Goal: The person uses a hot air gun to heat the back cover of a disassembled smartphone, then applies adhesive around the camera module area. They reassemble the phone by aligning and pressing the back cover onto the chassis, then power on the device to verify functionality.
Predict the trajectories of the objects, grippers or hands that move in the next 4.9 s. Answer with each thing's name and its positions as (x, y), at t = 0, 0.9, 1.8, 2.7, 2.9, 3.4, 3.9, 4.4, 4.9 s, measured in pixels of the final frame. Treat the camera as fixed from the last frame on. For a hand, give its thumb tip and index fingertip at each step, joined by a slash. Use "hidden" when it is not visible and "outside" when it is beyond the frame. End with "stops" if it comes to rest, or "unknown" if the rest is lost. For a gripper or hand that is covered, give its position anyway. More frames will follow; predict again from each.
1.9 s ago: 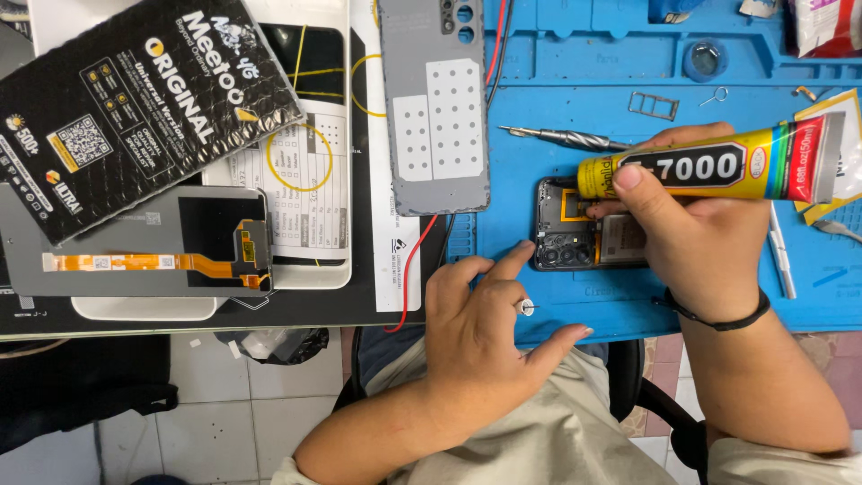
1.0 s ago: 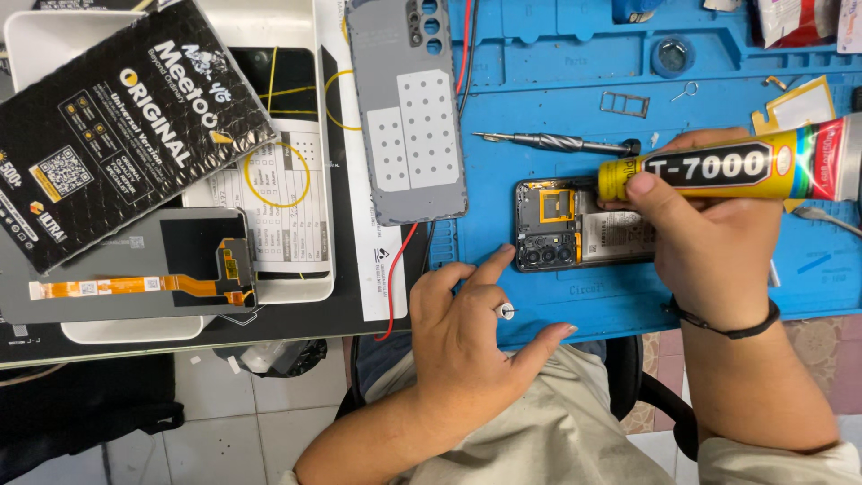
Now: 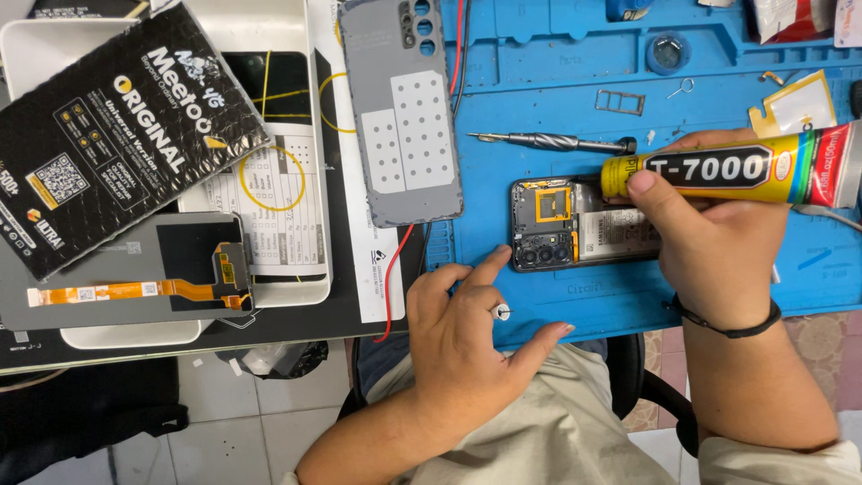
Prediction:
yellow T-7000 glue tube: (727, 170) (788, 167) (842, 171) outside outside outside outside outside (851, 262)
small white glue cap: (502, 311) (498, 311) (492, 312) (486, 312) stops
left hand: (562, 330)/(498, 303) (563, 329)/(499, 305) (560, 327)/(501, 301) (555, 324)/(498, 297) (555, 325)/(498, 294) (554, 325)/(503, 257) (553, 321)/(505, 248) (553, 323)/(501, 252) (555, 324)/(502, 269)
right hand: (641, 178)/(678, 153) (689, 172)/(712, 167) (742, 168)/(766, 156) (786, 179)/(802, 171) (783, 192)/(803, 191) (766, 222)/(805, 227) (768, 239)/(805, 235) (765, 256)/(799, 259) (748, 258)/(781, 259)

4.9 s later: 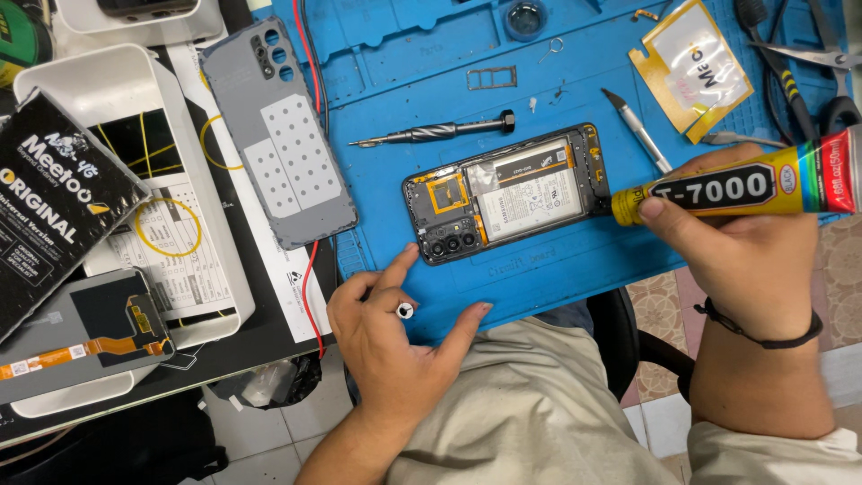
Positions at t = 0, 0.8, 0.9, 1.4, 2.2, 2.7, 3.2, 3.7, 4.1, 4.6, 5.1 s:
yellow T-7000 glue tube: (741, 187) (666, 194) (659, 195) (621, 199) (591, 202) (552, 211) (511, 222) (582, 183) (693, 199) (818, 218) (799, 210)
small white glue cap: (405, 310) (410, 313) (412, 312) (417, 311) (421, 310) (423, 310) (425, 309) (423, 309) (396, 318) (382, 326) (428, 358)
left hand: (483, 309)/(408, 270) (483, 311)/(409, 297) (482, 311)/(410, 299) (483, 313)/(412, 305) (483, 314)/(414, 305) (481, 316)/(413, 305) (482, 317)/(414, 304) (484, 317)/(412, 304) (472, 323)/(401, 308) (390, 334)/(399, 321) (433, 369)/(442, 372)
right hand: (648, 205)/(679, 199) (600, 216)/(623, 204) (594, 218)/(616, 204) (566, 227)/(589, 213) (541, 229)/(565, 210) (517, 236)/(537, 220) (490, 247)/(504, 224) (556, 214)/(570, 187) (828, 202)/(808, 183) (722, 213)/(752, 191) (774, 221)/(739, 206)

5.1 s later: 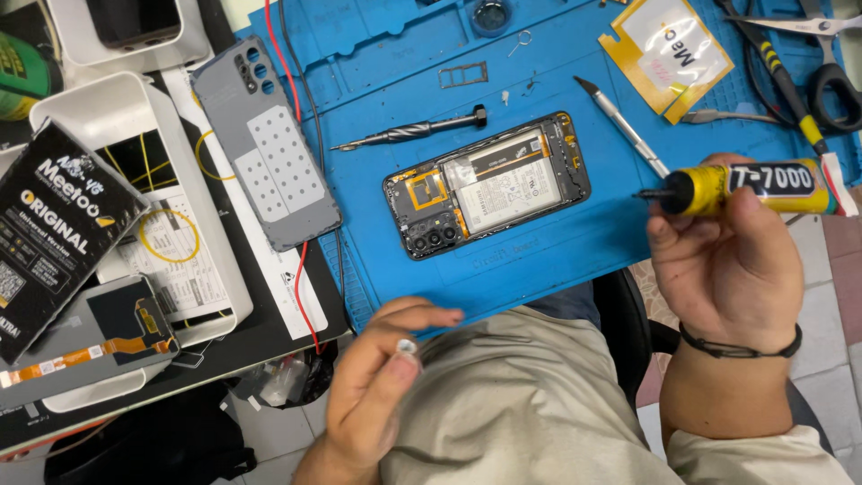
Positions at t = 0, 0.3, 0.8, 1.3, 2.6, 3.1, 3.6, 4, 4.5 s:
yellow T-7000 glue tube: (754, 186) (623, 278) (599, 308) (602, 309) hidden outside stops
small white glue cap: (407, 349) (473, 354) (449, 356) (451, 356) hidden hidden hidden hidden hidden
gray phone back cover: (265, 143) (265, 143) (265, 143) (265, 143) (265, 143) (265, 143) (251, 155) (339, 237) (530, 436)
left hand: (410, 358)/(422, 362) (466, 370)/(446, 383) (458, 378)/(433, 389) (459, 379)/(437, 389) (422, 311)/(425, 282) (386, 381)/(391, 377) (374, 385)/(358, 372) (313, 391)/(258, 345) (473, 428)/(451, 390)
right hand: (744, 200)/(712, 189) (622, 306)/(600, 273) (582, 328)/(578, 284) (585, 330)/(577, 285) unknown

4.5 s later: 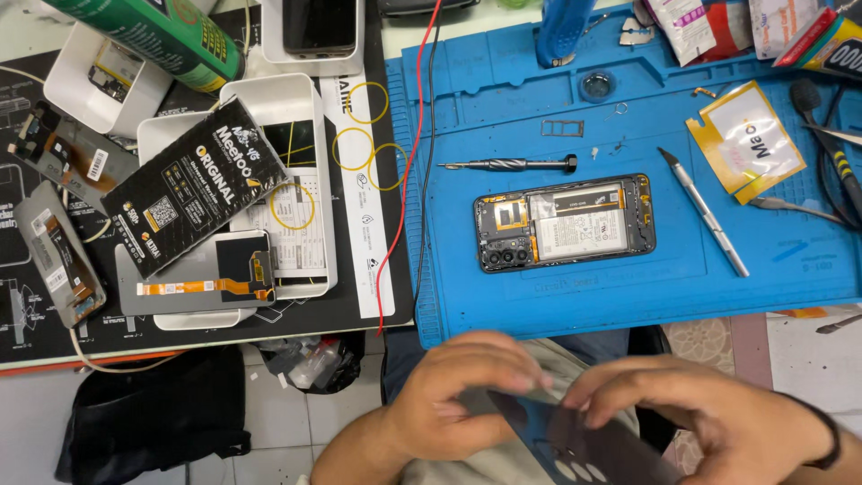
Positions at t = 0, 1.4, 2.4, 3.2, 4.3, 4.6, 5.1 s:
gray phone back cover: (572, 442) (554, 224) (558, 215) (550, 228) (577, 221) (574, 215) (560, 216)
left hand: (516, 427)/(510, 383) (505, 279)/(489, 221) (499, 270)/(500, 233) (517, 270)/(510, 240) (574, 256)/(557, 193) (576, 250)/(565, 186) (593, 242)/(592, 182)
right hand: outside/(599, 425) (594, 268)/(555, 217) (559, 279)/(522, 257) (587, 263)/(562, 204) (609, 230)/(605, 195) (608, 227)/(600, 188) (617, 237)/(612, 201)

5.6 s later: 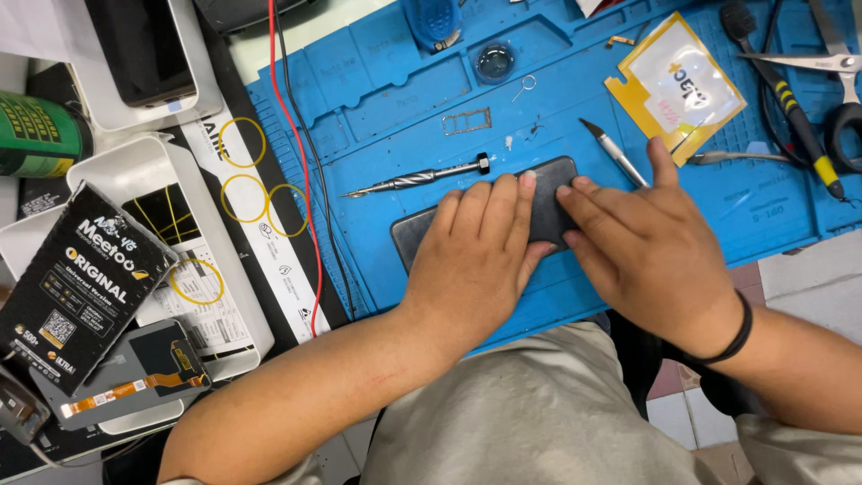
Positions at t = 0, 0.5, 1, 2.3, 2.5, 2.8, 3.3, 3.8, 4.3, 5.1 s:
gray phone back cover: (492, 222) (507, 231) (493, 241) hidden hidden hidden hidden hidden hidden hidden
smartphone: (492, 224) (506, 230) (492, 237) (420, 327) (419, 347) (474, 430) (450, 293) (490, 280) (492, 277) (480, 279)
printed clear screen protective film: hidden hidden hidden (398, 339) (414, 361) (468, 447) (444, 305) (487, 289) (488, 284) (477, 289)
left hand: (549, 254)/(528, 179) (524, 277)/(522, 224) (466, 281)/(431, 210) (432, 365)/(386, 279) (418, 382)/(383, 319) (425, 444)/(404, 438) (445, 347)/(425, 292) (402, 297)/(383, 252) (417, 307)/(381, 251) (421, 305)/(385, 268)
right hand: (571, 240)/(561, 193) (563, 256)/(561, 181) (554, 262)/(537, 176) (466, 398)/(469, 364) (475, 400)/(469, 365) (497, 422)/(500, 420) (523, 296)/(516, 249) (541, 293)/(508, 245) (542, 270)/(533, 245) (515, 269)/(517, 227)

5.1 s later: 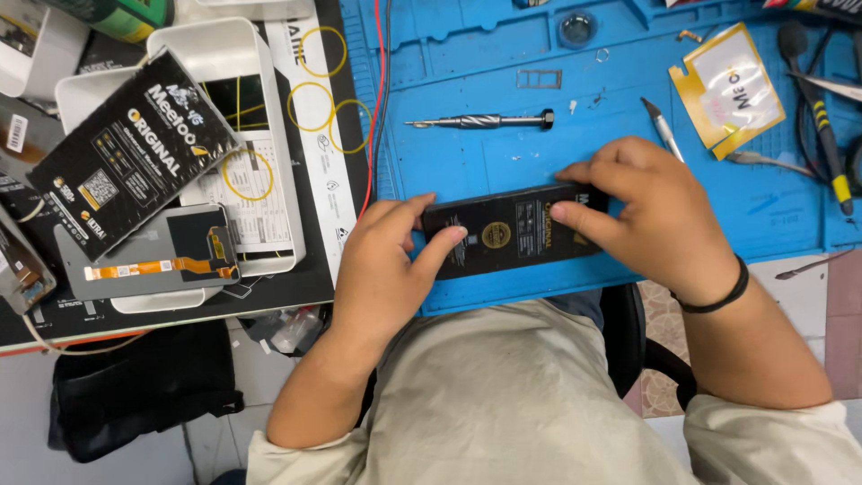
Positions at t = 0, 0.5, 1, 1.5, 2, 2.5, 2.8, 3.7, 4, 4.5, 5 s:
smartphone: (517, 229) (510, 237) (530, 244) (512, 247) (559, 317) (566, 305) (565, 265) (477, 201) (511, 222) (530, 255) (526, 256)
printed clear screen protective film: (517, 232) (510, 238) (527, 254) (512, 250) (531, 257) (552, 264) (565, 268) (477, 203) (547, 233) (667, 163) outside
left hand: (461, 239)/(432, 199) (457, 241)/(432, 205) (465, 258)/(450, 234) (488, 265)/(481, 216) (502, 322)/(539, 308) (520, 322)/(547, 292) (544, 283)/(550, 242) (422, 196)/(509, 193) (450, 221)/(528, 222) (491, 252)/(542, 229) (496, 294)/(536, 228)
right hand: (557, 219)/(566, 179) (552, 221)/(563, 183) (579, 249)/(587, 219) (580, 294)/(579, 262) (575, 352)/(590, 313) (584, 339)/(609, 303) (618, 236)/(638, 205) (479, 327)/(482, 326) (633, 235)/(649, 228) (775, 171)/(797, 168) (688, 171)/(711, 145)

